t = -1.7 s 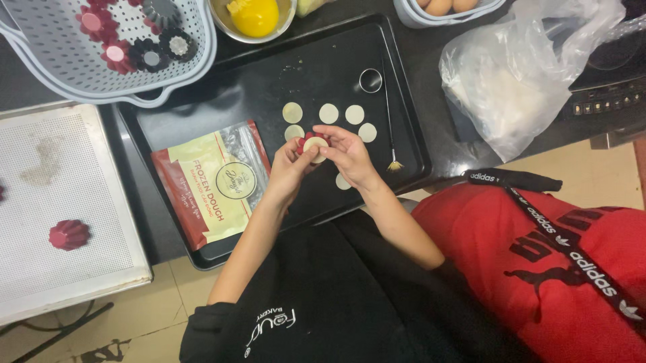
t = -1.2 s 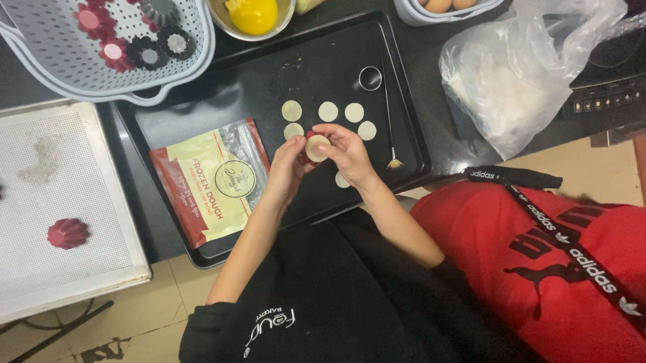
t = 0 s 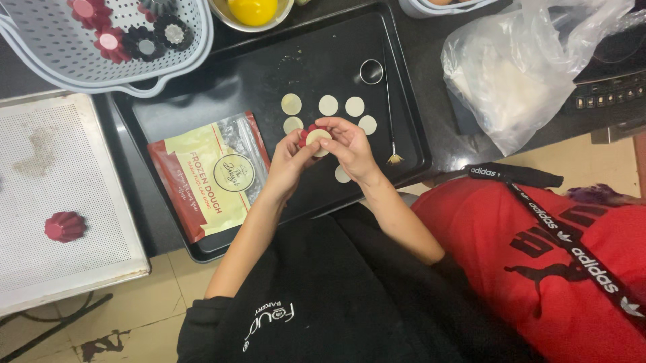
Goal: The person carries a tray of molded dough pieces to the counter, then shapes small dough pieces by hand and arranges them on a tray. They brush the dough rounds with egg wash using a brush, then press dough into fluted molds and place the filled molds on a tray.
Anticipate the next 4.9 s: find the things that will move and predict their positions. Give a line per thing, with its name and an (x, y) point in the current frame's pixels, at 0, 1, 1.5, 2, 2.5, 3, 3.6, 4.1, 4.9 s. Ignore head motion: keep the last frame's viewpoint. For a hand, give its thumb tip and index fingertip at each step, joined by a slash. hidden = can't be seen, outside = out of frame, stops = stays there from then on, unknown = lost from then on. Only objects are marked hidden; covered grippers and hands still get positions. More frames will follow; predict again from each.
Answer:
red fluted mold: (311, 134) (310, 134) (312, 137) (308, 135) (303, 135) (302, 136) (256, 134) (217, 170) (162, 208)
round dough piece: (319, 142) (315, 145) (317, 147) (315, 141) (310, 140) (309, 143) (262, 137) (216, 160) (165, 199)
left hand: (316, 143)/(317, 139) (300, 136)/(310, 139) (296, 136)/(312, 139) (292, 133)/(306, 136) (287, 131)/(304, 133) (310, 141)/(311, 138) (240, 139)/(253, 130) (197, 174)/(210, 165) (140, 216)/(157, 193)
right hand: (323, 142)/(317, 123) (332, 133)/(315, 125) (324, 137)/(315, 126) (309, 151)/(309, 123) (317, 154)/(309, 120) (324, 144)/(310, 122) (317, 105)/(321, 93) (148, 17)/outside outside

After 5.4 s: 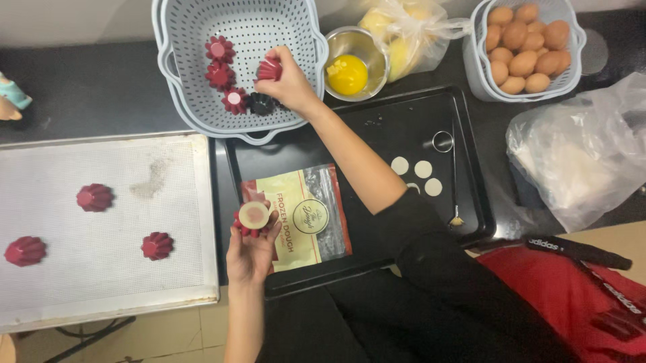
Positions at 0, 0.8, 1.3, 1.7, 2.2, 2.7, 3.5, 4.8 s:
red fluted mold: (250, 221) (356, 183) (379, 187) (378, 187) (371, 188) (374, 191) hidden hidden
red fluted mold: (268, 70) (409, 184) (402, 194) (398, 194) (423, 189) (407, 204) (391, 208) (399, 221)
round dough piece: (254, 215) (364, 186) (382, 192) (381, 191) (380, 190) (381, 194) hidden hidden
left hand: (231, 227)/(251, 204) (342, 180)/(361, 170) (368, 188)/(382, 174) (369, 189)/(383, 174) (356, 183)/(377, 176) (359, 185)/(375, 179) (372, 199)/(384, 199) (395, 237)/(390, 223)
right hand: (255, 82)/(265, 54) (416, 191)/(409, 169) (384, 212)/(402, 178) (382, 213)/(399, 178) (398, 205)/(419, 169) (389, 220)/(404, 187) (386, 223)/(396, 193) (402, 242)/(407, 218)

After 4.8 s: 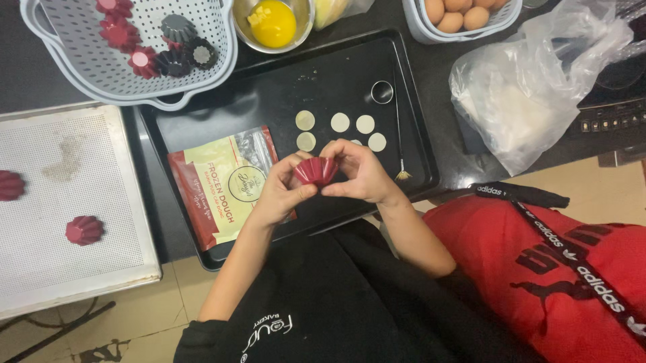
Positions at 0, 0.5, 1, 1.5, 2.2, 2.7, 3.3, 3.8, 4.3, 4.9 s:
red fluted mold: hidden hidden hidden hidden hidden hidden hidden hidden (341, 166) (353, 172)
red fluted mold: (316, 171) (325, 177) (328, 175) (331, 185) hidden hidden (315, 163) (317, 171) (313, 166) (302, 152)
round dough piece: hidden hidden hidden hidden hidden hidden hidden hidden (322, 175) (315, 162)
left hand: (317, 189)/(312, 176) (328, 195)/(325, 178) (327, 194)/(322, 172) (329, 201)/(326, 184) (313, 197)/(324, 187) (298, 206)/(319, 190) (318, 182)/(317, 147) (318, 178)/(320, 150) (295, 167)/(316, 148) (307, 174)/(298, 133)
right hand: (324, 194)/(327, 169) (331, 194)/(332, 184) (332, 194)/(338, 185) (339, 197)/(342, 188) (337, 191)/(337, 185) (333, 198)/(336, 190) (324, 191)/(325, 157) (325, 195)/(319, 159) (346, 193)/(346, 147) (355, 155)/(344, 157)

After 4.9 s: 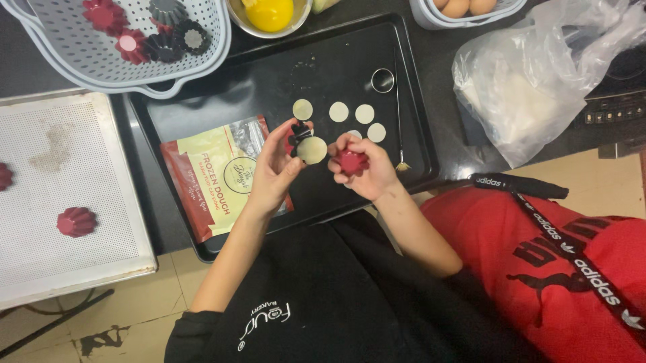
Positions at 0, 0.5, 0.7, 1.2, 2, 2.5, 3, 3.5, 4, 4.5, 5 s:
red fluted mold: (351, 160) (346, 149) (342, 148) (346, 148) (341, 145) (336, 144) (361, 141) (365, 144) (348, 139) (348, 146) (311, 158)
red fluted mold: (299, 139) (302, 139) (307, 139) (308, 141) (310, 143) (309, 143) (306, 147) (305, 149) (312, 144) (292, 145) (273, 152)
round dough piece: (312, 150) (322, 146) (314, 147) (312, 148) (313, 145) (312, 143) (312, 148) (309, 149) (314, 142) (294, 145) (274, 151)
left hand: (304, 162)/(295, 120) (298, 152)/(293, 121) (290, 142)/(302, 123) (288, 143)/(302, 128) (297, 143)/(310, 130) (312, 151)/(308, 128) (307, 143)/(305, 133) (311, 147)/(305, 136) (289, 137)/(304, 129) (299, 147)/(292, 136) (259, 141)/(273, 134)
right hand: (354, 144)/(342, 145) (327, 152)/(326, 148) (325, 154)/(328, 146) (324, 153)/(325, 147) (323, 146)/(326, 140) (317, 144)/(325, 137) (368, 123)/(349, 120) (380, 122)/(349, 124) (360, 141)/(344, 116) (360, 137)/(346, 130) (302, 165)/(307, 147)

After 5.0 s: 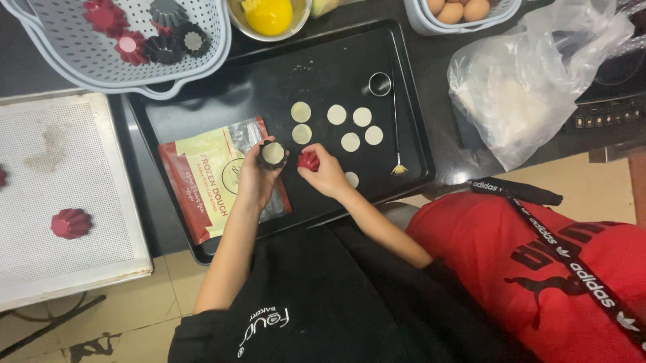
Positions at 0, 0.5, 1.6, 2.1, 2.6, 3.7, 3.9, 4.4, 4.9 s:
red fluted mold: (272, 154) (295, 154) hidden hidden hidden hidden hidden hidden hidden
round dough piece: (273, 153) (296, 153) (313, 162) stops
left hand: (257, 143)/(271, 137) (286, 146)/(296, 142) (310, 166)/(298, 165) (310, 165)/(299, 166) (307, 161)/(298, 166) stops
right hand: (300, 168)/(305, 150) (303, 152)/(306, 147) (320, 159)/(320, 159) (320, 157)/(320, 159) (313, 162)/(322, 162) (317, 163)/(321, 161) (316, 163)/(321, 162) (318, 162)/(321, 161) (313, 163)/(321, 162)

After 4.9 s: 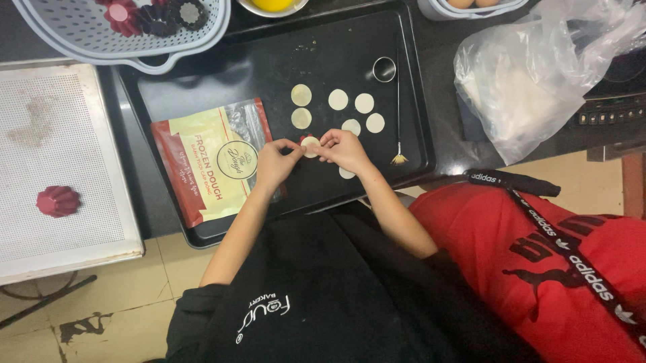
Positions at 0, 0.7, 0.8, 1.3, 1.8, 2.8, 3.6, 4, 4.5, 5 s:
red fluted mold: hidden hidden hidden (289, 162) (301, 175) (306, 146) (307, 144) (284, 125) (284, 131) (276, 129)
left hand: (303, 148)/(298, 150) (304, 149)/(297, 150) (304, 148)/(297, 150) (281, 140)/(292, 151) (291, 147)/(315, 156) (262, 156)/(278, 162) (309, 151)/(311, 143) (281, 130)/(286, 120) (270, 125)/(280, 123) (270, 126)/(275, 126)
right hand: (311, 147)/(319, 146) (314, 141)/(318, 144) (313, 139)/(318, 142) (315, 158)/(321, 139) (297, 194)/(299, 159) (308, 161)/(299, 138) (311, 157)/(312, 141) (312, 148)/(308, 127) (297, 163)/(293, 125) (298, 164)/(290, 135)

